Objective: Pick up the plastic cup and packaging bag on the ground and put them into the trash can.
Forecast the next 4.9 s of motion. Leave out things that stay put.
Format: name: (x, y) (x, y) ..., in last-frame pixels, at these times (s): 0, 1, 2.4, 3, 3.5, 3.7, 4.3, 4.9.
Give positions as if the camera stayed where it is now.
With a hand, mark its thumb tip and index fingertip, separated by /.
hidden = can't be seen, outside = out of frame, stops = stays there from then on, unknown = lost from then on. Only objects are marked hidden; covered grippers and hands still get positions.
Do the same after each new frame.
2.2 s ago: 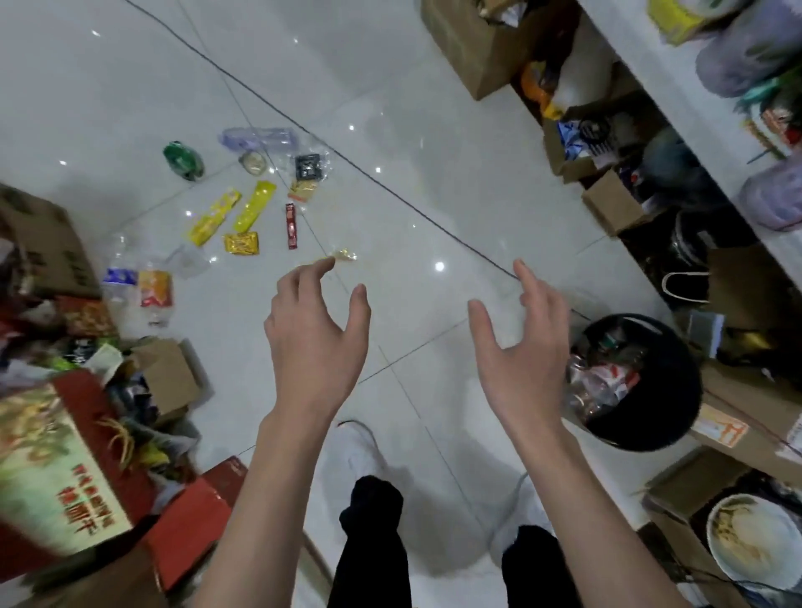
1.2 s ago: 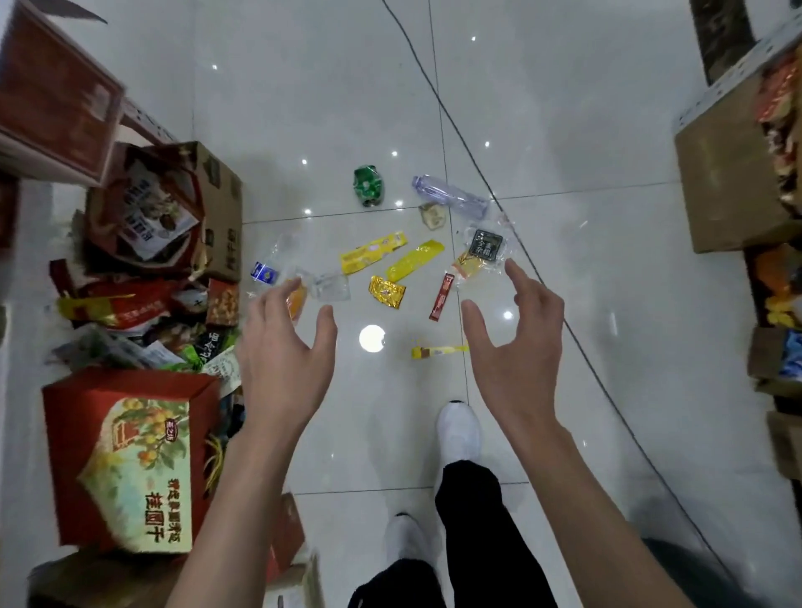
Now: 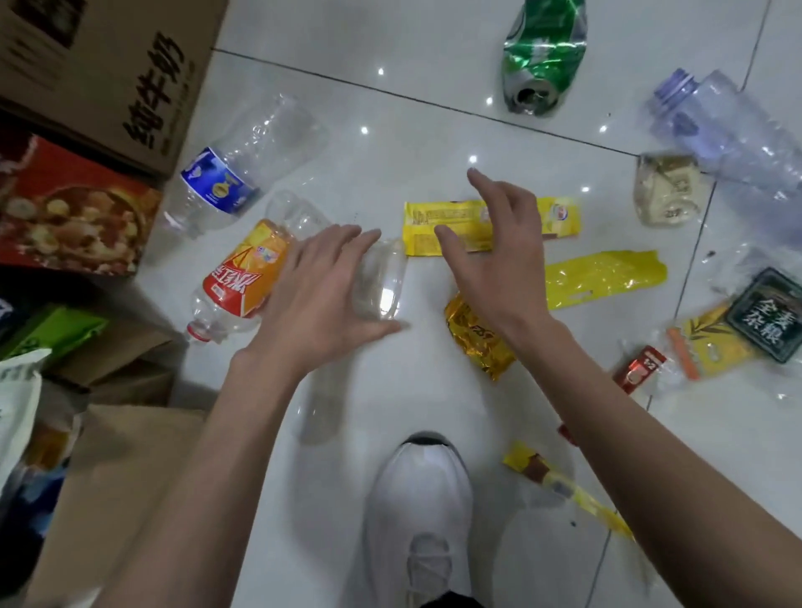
clear plastic cup: (373, 278) (362, 250) hidden hidden hidden hidden hidden hidden
yellow printed wrapper: (482, 223) (500, 267) hidden hidden hidden hidden hidden hidden
left hand: (403, 327)/(371, 233) (389, 286)/(332, 208) unknown
right hand: (442, 229)/(471, 178) (419, 259)/(451, 225) unknown

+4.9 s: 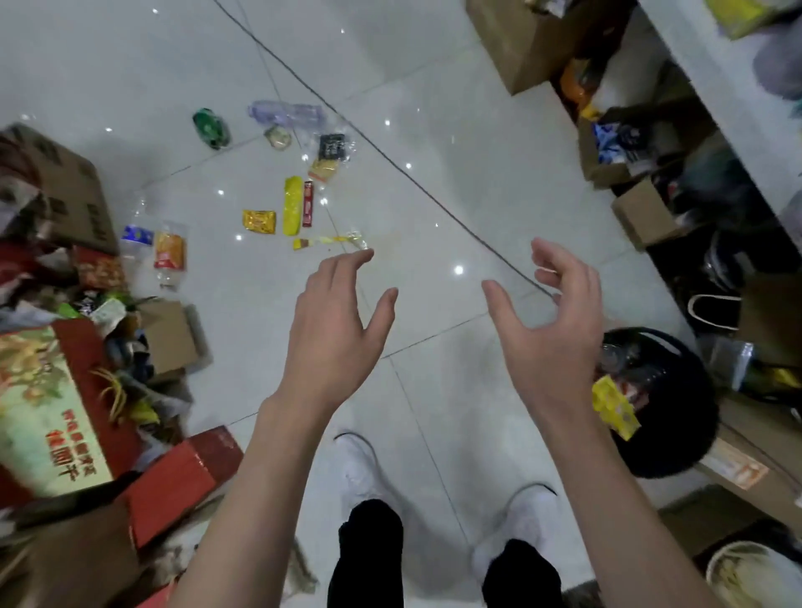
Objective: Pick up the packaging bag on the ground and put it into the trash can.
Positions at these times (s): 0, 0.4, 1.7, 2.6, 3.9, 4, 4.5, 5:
small beige packet: (278, 138) (278, 138) (278, 138) (275, 137) (238, 100) (220, 77) outside (87, 82)
clear bag with dark green label: (332, 147) (332, 147) (332, 147) (330, 149) (324, 119) (318, 101) (294, 28) (334, 149)
left hand: (390, 290)/(368, 254) (98, 260)/(78, 231) (225, 97)/(215, 87) (285, 145)/(272, 132) (251, 106)/(232, 88) (234, 85)/(211, 64) outside (121, 97)/(76, 47)
right hand: (490, 287)/(532, 246) (213, 238)/(239, 188) (277, 102)/(289, 78) (303, 146)/(323, 126) (274, 99)/(310, 74) (255, 74)/(298, 46) outside (137, 91)/(268, 15)

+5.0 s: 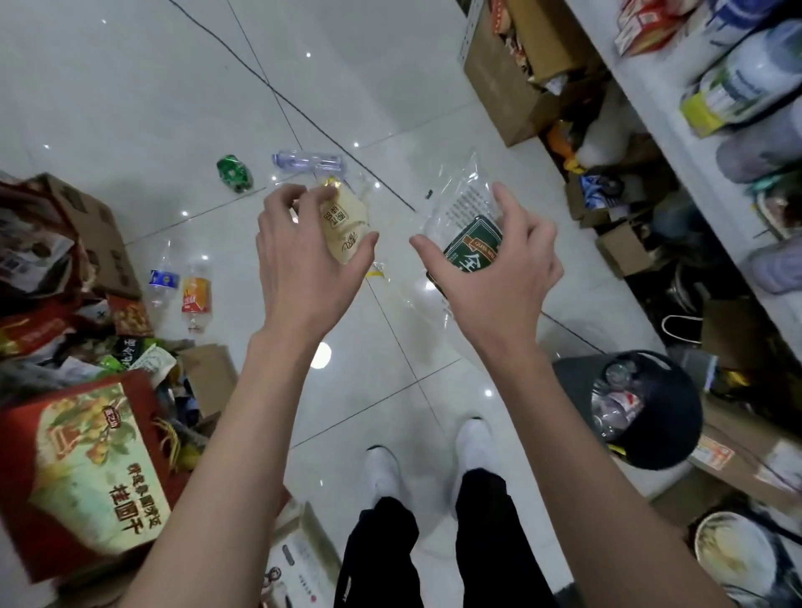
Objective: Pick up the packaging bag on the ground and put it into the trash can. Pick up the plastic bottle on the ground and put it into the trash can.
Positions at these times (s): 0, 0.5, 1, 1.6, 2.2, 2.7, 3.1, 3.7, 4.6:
small beige packet: (343, 221) (548, 294) (685, 393) (659, 399) hidden hidden hidden hidden hidden
clear bag with dark green label: (472, 244) (630, 333) (738, 416) (646, 406) stops
left hand: (372, 233)/(328, 192) (568, 312)/(535, 268) (702, 413)/(677, 374) (673, 399)/(656, 377) (647, 362)/(631, 334) (412, 355)/(392, 328) (240, 378)/(219, 354) (156, 272)/(137, 261) (153, 268)/(139, 263)
right hand: (416, 242)/(496, 188) (635, 337)/(702, 305) (776, 413)/outside (716, 425)/(747, 411) (716, 380)/(735, 354) (477, 352)/(493, 316) (319, 350)/(334, 311) (243, 224)/(253, 195) (189, 261)/(189, 245)

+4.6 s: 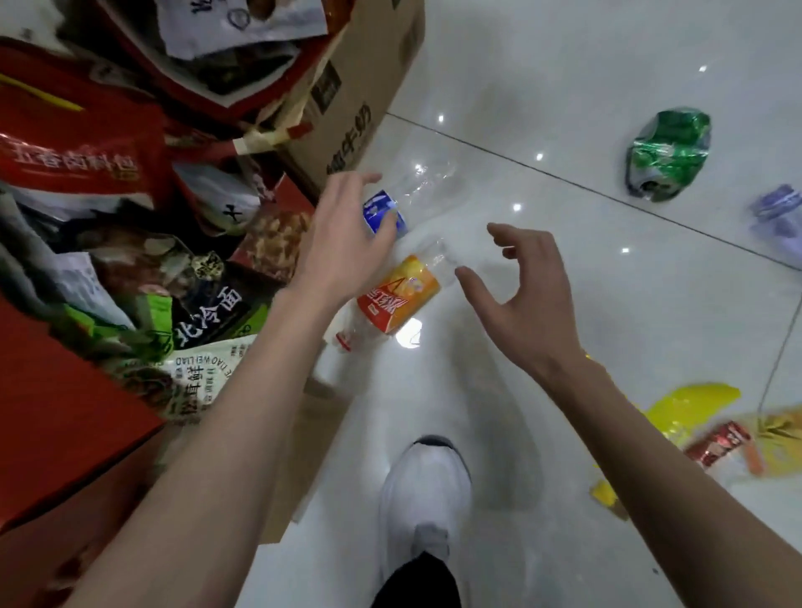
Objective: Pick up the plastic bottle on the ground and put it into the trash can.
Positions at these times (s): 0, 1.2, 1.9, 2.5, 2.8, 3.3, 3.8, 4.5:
clear bottle with blue label: (401, 203) (418, 194) hidden hidden hidden hidden hidden hidden
iced tea bottle with orange label: (397, 296) (433, 297) hidden hidden hidden hidden hidden hidden
left hand: (389, 210)/(377, 176) (420, 224)/(392, 175) unknown
right hand: (462, 270)/(488, 231) (476, 245)/(489, 231) unknown

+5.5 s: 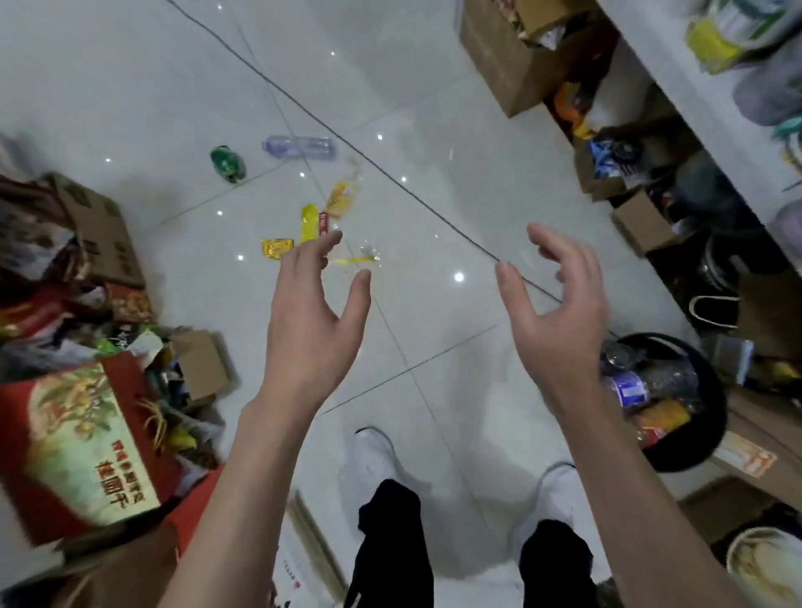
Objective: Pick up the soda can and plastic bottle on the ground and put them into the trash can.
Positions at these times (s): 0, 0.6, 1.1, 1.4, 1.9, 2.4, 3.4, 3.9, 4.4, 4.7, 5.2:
crushed green soda can: (227, 163) (227, 163) (227, 163) (227, 163) (227, 163) (222, 161) (124, 31) outside (137, 62) (330, 119) (661, 329)
purple-tinted plastic bottle: (299, 148) (299, 148) (299, 148) (299, 148) (299, 148) (297, 146) (222, 11) outside (283, 64) (484, 148) outside
left hand: (362, 272)/(341, 233) (30, 210)/(1, 181) (64, 38)/(41, 26) (124, 67)/(104, 59) (224, 150)/(211, 143) (240, 169)/(226, 157) (145, 42)/(124, 18) outside (153, 84)/(125, 29) (358, 153)/(342, 91) (707, 378)/(706, 332)
right hand: (506, 264)/(527, 230) (189, 157)/(214, 122) outside (216, 28)/(226, 8) (276, 135)/(280, 123) (284, 153)/(288, 137) (217, 23)/outside outside (258, 92)/(304, 32) (464, 186)/(531, 125) outside

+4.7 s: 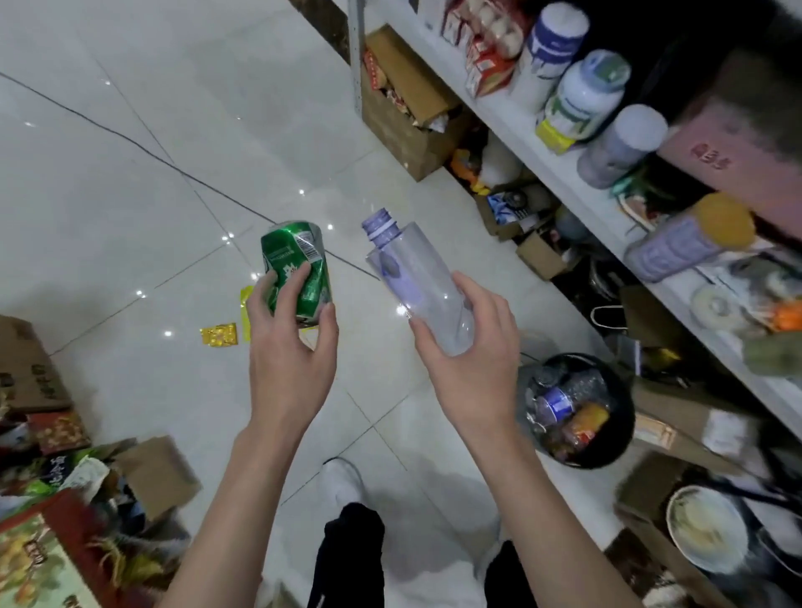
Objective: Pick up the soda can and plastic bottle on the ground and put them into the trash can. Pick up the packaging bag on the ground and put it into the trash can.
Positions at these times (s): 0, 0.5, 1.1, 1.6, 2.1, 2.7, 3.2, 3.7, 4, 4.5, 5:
crushed green soda can: (296, 271) (581, 373) (579, 393) (561, 384) (561, 384) (561, 384) (561, 384) hidden hidden hidden hidden
purple-tinted plastic bottle: (421, 283) (701, 396) (655, 407) (634, 412) (634, 412) (634, 412) hidden hidden hidden hidden hidden
left hand: (328, 305)/(307, 261) (612, 408)/(603, 373) (599, 416)/(590, 389) (580, 405)/(564, 382) (575, 395)/(561, 370) (354, 357)/(337, 333) (147, 357)/(127, 340) (172, 287)/(157, 278) (207, 277)/(195, 269) (247, 296)/(236, 290) (253, 294)/(246, 288)
right hand: (413, 322)/(452, 276) (698, 427)/(737, 404) (653, 426)/(678, 417) (637, 423)/(663, 415) (640, 410)/(667, 397) (440, 343)/(463, 313) (242, 317)/(256, 279) (244, 259)/(254, 232) (258, 263)/(265, 242) (274, 279)/(279, 264) (271, 276)/(272, 261)

